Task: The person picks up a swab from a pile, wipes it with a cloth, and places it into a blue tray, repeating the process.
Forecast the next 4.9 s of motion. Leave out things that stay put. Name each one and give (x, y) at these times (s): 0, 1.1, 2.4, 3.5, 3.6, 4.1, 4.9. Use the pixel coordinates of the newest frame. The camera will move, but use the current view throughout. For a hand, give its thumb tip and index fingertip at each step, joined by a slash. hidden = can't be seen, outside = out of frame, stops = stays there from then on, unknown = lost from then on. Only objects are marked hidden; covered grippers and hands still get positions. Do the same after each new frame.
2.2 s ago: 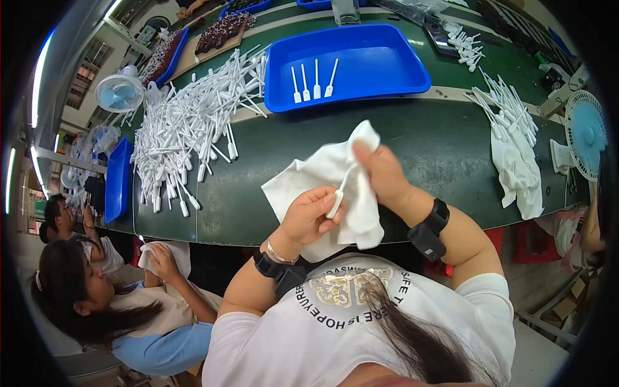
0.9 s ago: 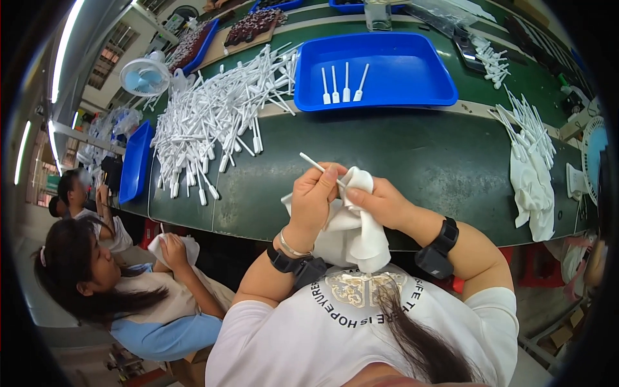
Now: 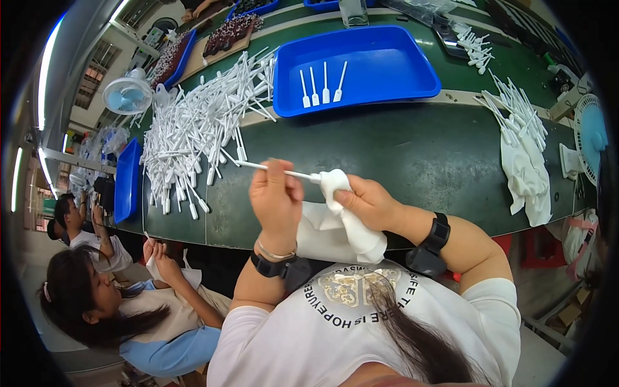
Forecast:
white wiping cloth: (339, 223) (351, 207) (342, 220) stops
white plastic swab: (285, 172) (289, 169) (327, 79) (318, 75) stops
left hand: (272, 162)/(286, 168) (267, 164)/(282, 168) (343, 90)/(329, 92) (336, 89)/(330, 89) (336, 88)/(330, 89) (305, 82)/(297, 90) (241, 161)/(238, 170)
right hand: (338, 195)/(330, 193) (367, 152)/(349, 157) (336, 179)/(329, 190) (334, 182)/(329, 192) (335, 181)/(330, 191) (339, 180)/(332, 188) (341, 177)/(333, 181)

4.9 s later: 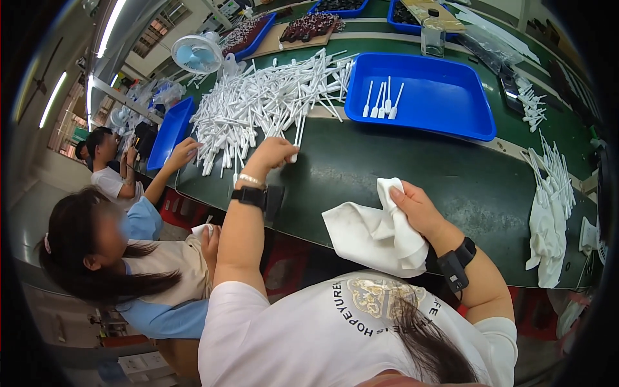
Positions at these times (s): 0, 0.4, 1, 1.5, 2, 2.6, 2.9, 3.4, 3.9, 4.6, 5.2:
white wiping cloth: (379, 232) (386, 213) (384, 217) (388, 219) (386, 221) (401, 227) (392, 232) (387, 233) (387, 222) (403, 240) (386, 230)
white plastic swab: (297, 140) (342, 188) (410, 163) (408, 181) (405, 188) (388, 231) (397, 188) (399, 171) (360, 162) (404, 199) (379, 89)
left hand: (298, 150)/(292, 157) (335, 208)/(337, 212) (393, 197)/(393, 188) (390, 218)/(393, 212) (376, 214)/(373, 207) (352, 234)/(356, 240) (377, 206)/(381, 214) (386, 183)/(386, 181) (363, 158)/(365, 166) (404, 202)/(400, 198) (386, 89)/(374, 95)
right hand: (392, 191)/(383, 193) (425, 166)/(407, 159) (398, 190)/(391, 182) (404, 186)/(397, 181) (402, 183)/(397, 177) (435, 210)/(419, 197) (397, 198)/(383, 192) (399, 192)/(392, 192) (418, 173)/(398, 174) (405, 178)/(395, 190) (402, 182)/(393, 192)

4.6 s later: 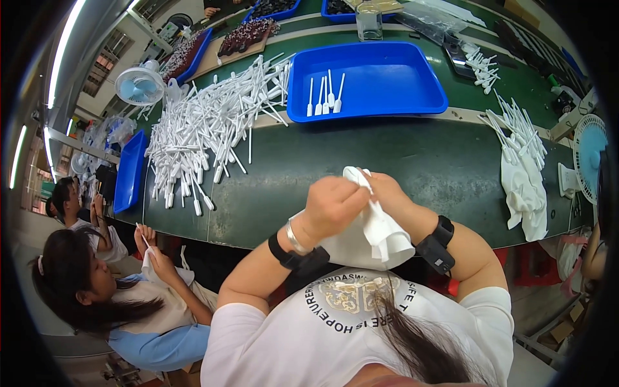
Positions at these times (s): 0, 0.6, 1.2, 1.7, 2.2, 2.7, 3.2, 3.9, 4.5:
white wiping cloth: (371, 230) (353, 224) (351, 223) (351, 225) (349, 205) (348, 207) (340, 199) (354, 194) (356, 195)
white plastic swab: (360, 192) (320, 85) hidden hidden hidden hidden hidden hidden hidden
white plastic swab: hidden hidden hidden (244, 138) (317, 169) (322, 162) (368, 177) (363, 189) (348, 204)
left hand: (362, 193)/(357, 191) (327, 83)/(317, 92) (242, 135)/(238, 134) (245, 150)/(238, 148) (314, 201)/(319, 198) (327, 192)/(329, 185) (362, 209)/(370, 208) (354, 208)/(354, 200) (339, 208)/(352, 215)
right hand: (360, 169)/(352, 182) (358, 173)/(351, 185) (354, 178)/(345, 187) (356, 176)/(345, 185) (380, 150)/(353, 151) (378, 154)/(355, 151) (374, 159)/(349, 164) (377, 153)/(363, 151) (390, 155)/(373, 152)

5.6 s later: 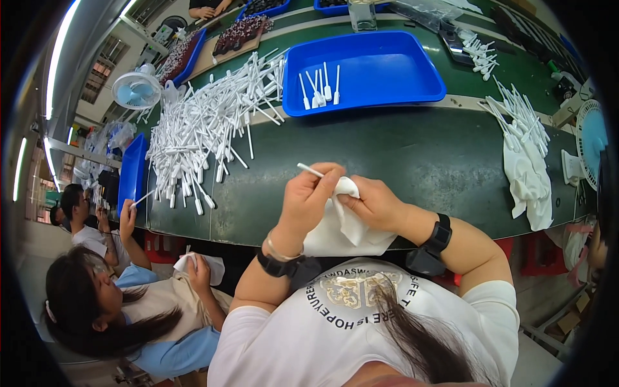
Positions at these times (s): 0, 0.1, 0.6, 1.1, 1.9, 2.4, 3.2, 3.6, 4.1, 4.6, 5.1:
white wiping cloth: (345, 223) (349, 223) (347, 222) (356, 214) (348, 219) (341, 219) (343, 200) (341, 203) (340, 197) (352, 190) (354, 186)
white plastic swab: (327, 178) (311, 180) (323, 182) (342, 210) (310, 80) hidden hidden hidden hidden hidden hidden
white plastic swab: (250, 138) (250, 138) (250, 138) (250, 138) (250, 138) (249, 137) (274, 158) (287, 161) (347, 168) (361, 187) (350, 188)
left hand: (333, 178)/(338, 181) (309, 173)/(317, 176) (326, 177)/(329, 182) (353, 196)/(349, 194) (309, 79)/(300, 85) (242, 121)/(247, 117) (290, 185)/(293, 178) (306, 182)/(308, 181) (357, 203)/(359, 202) (355, 207)/(351, 202) (341, 204)/(338, 200)
right hand: (347, 190)/(341, 183) (343, 195)/(335, 193) (342, 196)/(336, 191) (351, 166)/(341, 171) (356, 164)/(349, 168) (354, 163)/(348, 167) (377, 140)/(356, 138) (376, 146)/(348, 146) (366, 162)/(341, 164) (373, 152)/(365, 145) (371, 147)/(360, 145)

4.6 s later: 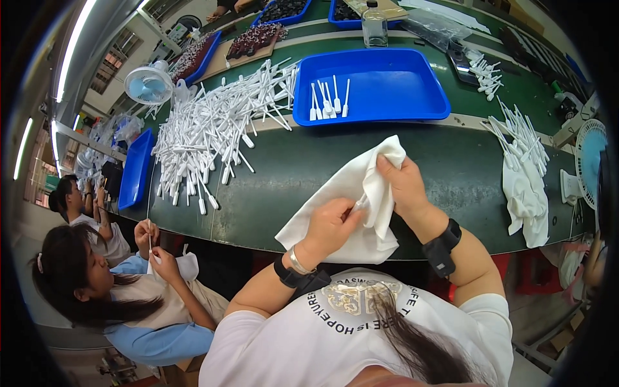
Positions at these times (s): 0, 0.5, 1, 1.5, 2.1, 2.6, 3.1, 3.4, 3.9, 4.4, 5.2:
white wiping cloth: (356, 198) (358, 195) (356, 198) (340, 217) (352, 225) (353, 225) (365, 223) (349, 223) (349, 229) (352, 219) (358, 200)
white plastic swab: (366, 195) (356, 195) (350, 203) (355, 175) (307, 181) (316, 182) (357, 221) (329, 102) (311, 99) hidden hidden
left hand: (358, 215)/(354, 210) (344, 211)/(342, 207) (334, 208)/(346, 219) (330, 194)/(344, 202) (298, 173)/(311, 178) (312, 174)/(319, 180) (366, 210)/(360, 206) (342, 113)/(336, 117) (320, 97)/(312, 102) (259, 112)/(261, 108) (328, 200)/(334, 199)
right hand: (378, 162)/(371, 156) (377, 158)/(366, 156) (376, 167)/(366, 166) (343, 214)/(334, 208) (349, 203)/(340, 199) (347, 206)/(340, 200) (355, 178)/(347, 186) (352, 180)/(346, 186) (353, 189)/(348, 191) unknown

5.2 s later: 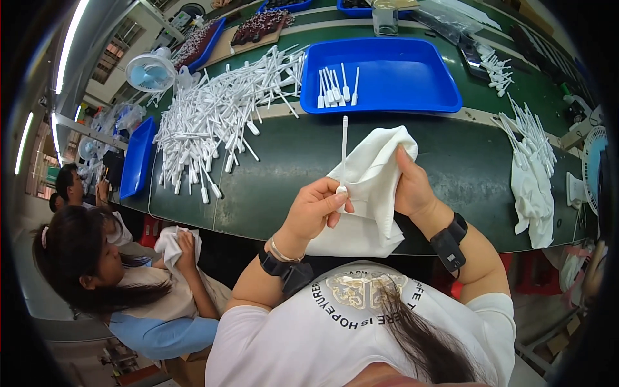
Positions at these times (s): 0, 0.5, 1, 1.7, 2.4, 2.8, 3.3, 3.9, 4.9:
white wiping cloth: (368, 193) (363, 201) (361, 207) (375, 191) (364, 214) (360, 217) (362, 216) (363, 217) (357, 217)
white plastic swab: (343, 164) (355, 160) (375, 165) (358, 206) (360, 166) (314, 173) (321, 175) (333, 107) (356, 88)
left hand: (337, 193)/(343, 192) (356, 194)/(362, 189) (362, 201)/(364, 194) (343, 215)/(355, 225) (341, 178)/(343, 172) (305, 164)/(314, 167) (316, 166)/(319, 168) (344, 111)/(339, 116) (354, 98)/(344, 96)
right hand: (399, 146)/(373, 143) (391, 158)/(366, 156) (369, 176)/(365, 167) (396, 152)/(389, 146) (364, 190)/(358, 183) (357, 202)/(351, 194) (359, 203)/(351, 194) (357, 181)/(349, 182) (363, 192)/(359, 188)

